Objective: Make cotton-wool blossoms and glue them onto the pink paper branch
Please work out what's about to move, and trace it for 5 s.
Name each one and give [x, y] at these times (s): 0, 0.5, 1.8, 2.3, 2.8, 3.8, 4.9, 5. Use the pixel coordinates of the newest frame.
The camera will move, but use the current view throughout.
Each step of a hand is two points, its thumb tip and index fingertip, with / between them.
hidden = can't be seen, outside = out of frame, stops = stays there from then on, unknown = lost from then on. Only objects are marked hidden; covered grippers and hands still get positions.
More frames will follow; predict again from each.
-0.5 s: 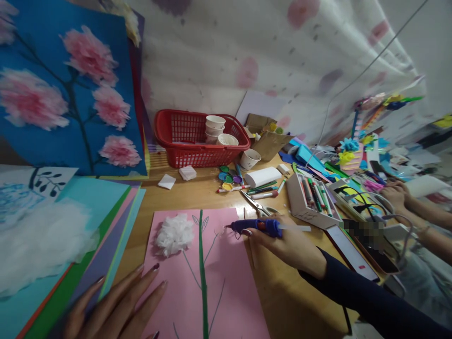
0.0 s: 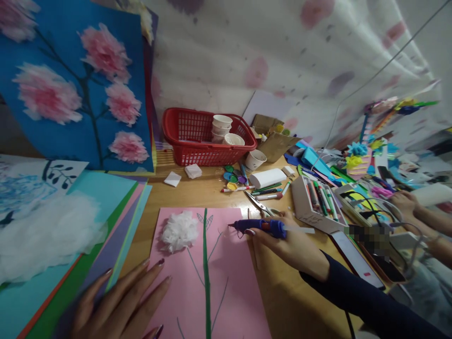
blue hot glue gun: [260, 227] [260, 227] [253, 225] [252, 229] [254, 226] [259, 226] [250, 229] [252, 229]
right hand: [252, 228]/[255, 236] [250, 227]/[260, 235] [244, 227]/[252, 234] [244, 229]/[253, 234] [244, 228]/[252, 236] [250, 226]/[260, 239] [242, 231]/[252, 241] [242, 232]/[253, 242]

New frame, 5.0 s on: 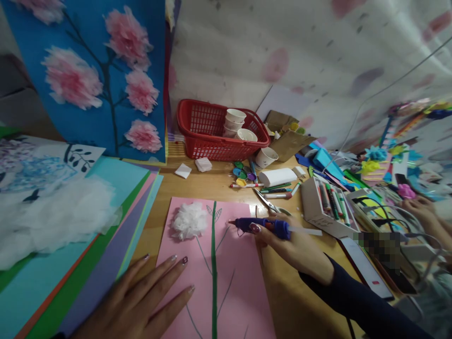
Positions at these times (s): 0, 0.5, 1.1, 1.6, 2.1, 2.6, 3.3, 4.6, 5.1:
blue hot glue gun: [261, 226] [264, 228] [263, 221] [264, 219] [261, 221] [267, 220] [274, 225] [276, 231] [281, 235]
right hand: [251, 228]/[261, 239] [253, 229]/[262, 242] [253, 221]/[264, 236] [254, 217]/[264, 236] [254, 219]/[266, 235] [257, 219]/[267, 236] [266, 224]/[279, 242] [268, 233]/[276, 247] [271, 237]/[275, 246]

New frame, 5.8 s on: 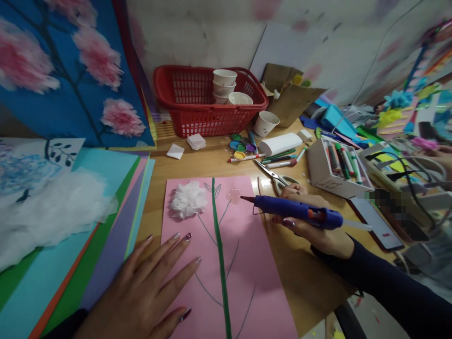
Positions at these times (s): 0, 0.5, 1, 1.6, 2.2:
blue hot glue gun: [295, 210] [312, 218] [302, 207] [291, 189] [277, 194]
right hand: [282, 219]/[279, 222] [280, 230]/[281, 221] [280, 223]/[272, 217] [277, 201]/[272, 201] [265, 203]/[253, 194]

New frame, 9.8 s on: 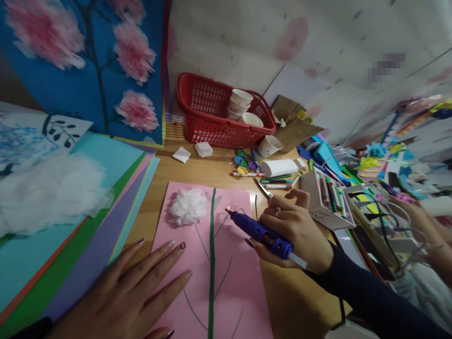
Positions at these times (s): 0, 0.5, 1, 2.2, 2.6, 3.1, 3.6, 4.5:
blue hot glue gun: [260, 234] [261, 207] [256, 209] [255, 202] [259, 198] [266, 199] [259, 201] [263, 198]
left hand: [173, 323]/[192, 278] [176, 320]/[194, 276] [168, 318]/[193, 278] [172, 317]/[192, 276] [172, 315]/[192, 277] [171, 312]/[192, 279] [170, 312]/[192, 278] [166, 314]/[191, 280]
right hand: [252, 237]/[267, 236] [252, 207]/[266, 220] [246, 211]/[258, 222] [244, 202]/[263, 218] [248, 200]/[264, 211] [257, 197]/[270, 214] [251, 200]/[265, 217] [254, 196]/[269, 211]

